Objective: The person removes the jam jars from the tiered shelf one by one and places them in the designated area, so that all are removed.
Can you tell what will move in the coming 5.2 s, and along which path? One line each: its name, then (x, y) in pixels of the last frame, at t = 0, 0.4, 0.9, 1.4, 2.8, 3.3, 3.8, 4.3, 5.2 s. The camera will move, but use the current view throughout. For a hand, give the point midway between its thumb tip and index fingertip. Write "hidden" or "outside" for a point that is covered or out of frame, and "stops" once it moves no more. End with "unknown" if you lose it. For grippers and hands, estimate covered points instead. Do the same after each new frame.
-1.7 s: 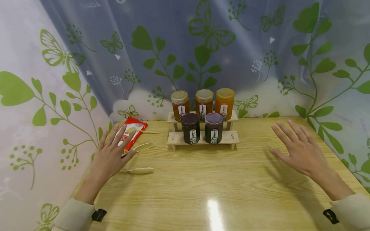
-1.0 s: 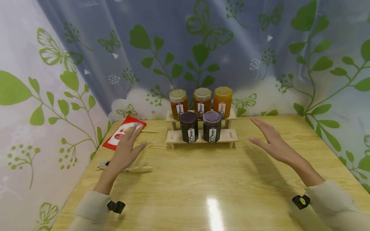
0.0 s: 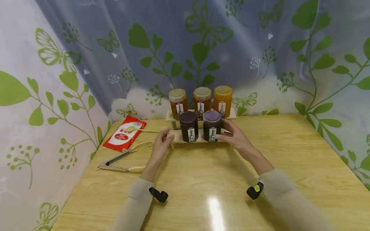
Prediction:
dark jam jar with light purple lid: (212, 126) (212, 126) (212, 126) (213, 127) (256, 120) (272, 119) (279, 120) (282, 122) (282, 122)
right hand: (216, 126) (212, 125) (210, 124) (210, 125) (252, 117) (267, 114) (276, 115) stops

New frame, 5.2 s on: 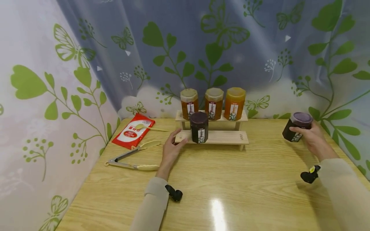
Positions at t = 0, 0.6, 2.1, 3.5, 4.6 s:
right hand: (290, 120) (299, 120) (245, 118) (202, 126) (206, 126)

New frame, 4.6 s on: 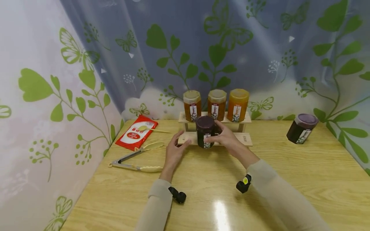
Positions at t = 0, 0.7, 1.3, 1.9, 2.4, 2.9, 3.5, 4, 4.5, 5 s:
dark jam jar with dark purple lid: (206, 132) (225, 136) (249, 133) (271, 124) (274, 126) stops
right hand: (209, 128) (225, 131) (248, 129) (270, 118) (272, 122) (272, 122) (273, 124) (275, 120) (276, 108) (265, 103)

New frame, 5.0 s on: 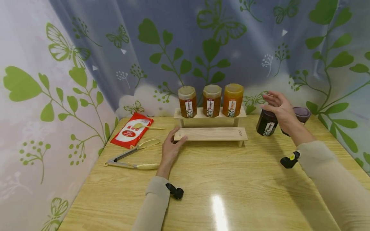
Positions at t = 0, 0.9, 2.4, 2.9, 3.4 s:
orange jam jar with yellow lid: (232, 100) (232, 100) (243, 107) (256, 115) (276, 125)
right hand: (260, 98) (235, 98) (241, 105) (254, 112) (275, 121)

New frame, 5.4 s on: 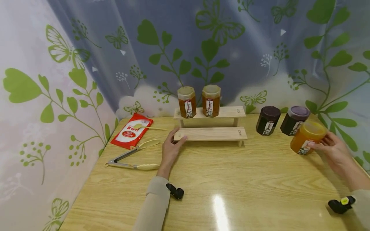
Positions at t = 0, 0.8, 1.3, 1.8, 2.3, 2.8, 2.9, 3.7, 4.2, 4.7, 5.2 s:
amber jam jar with pale lid: (211, 101) (211, 101) (211, 101) (211, 101) (211, 101) (211, 101) (211, 101) (212, 103) (219, 106) (232, 108) (250, 115)

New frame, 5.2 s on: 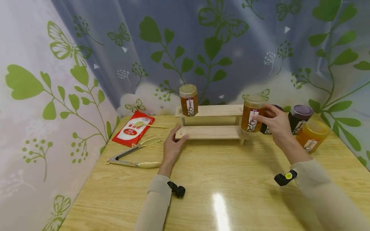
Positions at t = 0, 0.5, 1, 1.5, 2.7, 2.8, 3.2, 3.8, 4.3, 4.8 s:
amber jam jar with pale lid: (253, 114) (270, 126) (275, 136) stops
right hand: (252, 110) (268, 120) (272, 131) (276, 133) (277, 129) (277, 127) (279, 120) (273, 111) (250, 105) (223, 100)

